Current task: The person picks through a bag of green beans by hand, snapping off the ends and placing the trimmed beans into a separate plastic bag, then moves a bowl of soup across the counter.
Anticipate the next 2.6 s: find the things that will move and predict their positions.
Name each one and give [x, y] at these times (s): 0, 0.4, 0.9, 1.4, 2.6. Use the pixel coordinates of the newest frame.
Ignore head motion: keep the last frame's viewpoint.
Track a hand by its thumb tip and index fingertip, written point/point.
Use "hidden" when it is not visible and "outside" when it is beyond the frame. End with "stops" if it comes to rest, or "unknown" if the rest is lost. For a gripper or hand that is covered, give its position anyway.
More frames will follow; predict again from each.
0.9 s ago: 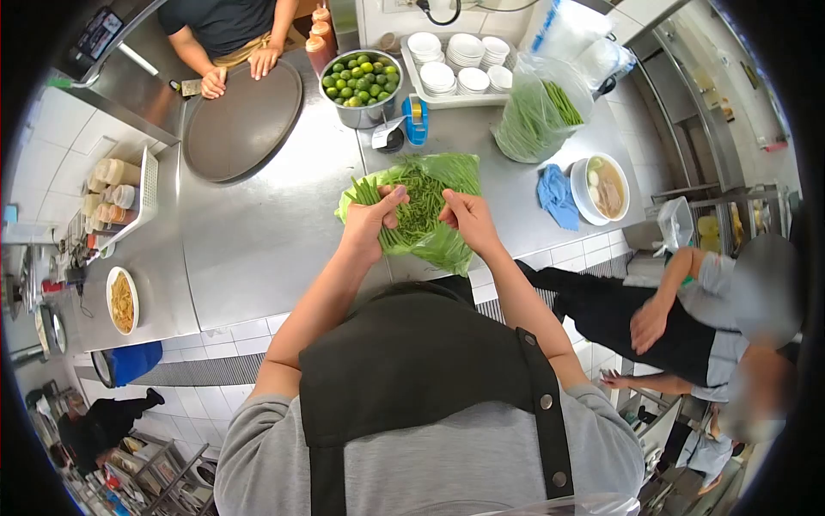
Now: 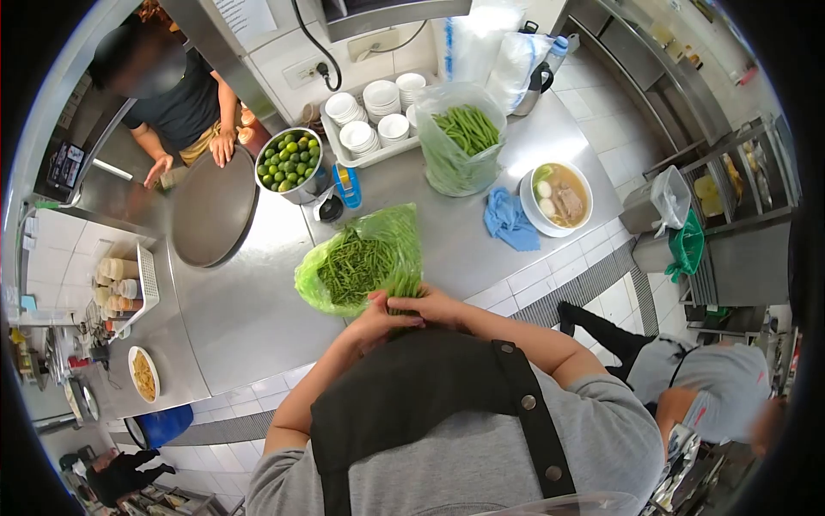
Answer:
bunch of trimmed green beans: [404, 289] [458, 83] hidden hidden hidden
left hand: [418, 316]/[419, 298] [476, 240]/[488, 231] [486, 227]/[494, 223] [522, 168]/[519, 177] [509, 187]/[515, 203]
right hand: [389, 300]/[382, 301] [455, 95]/[455, 98] [507, 90]/[528, 106] [603, 191]/[590, 196] [602, 180]/[587, 171]

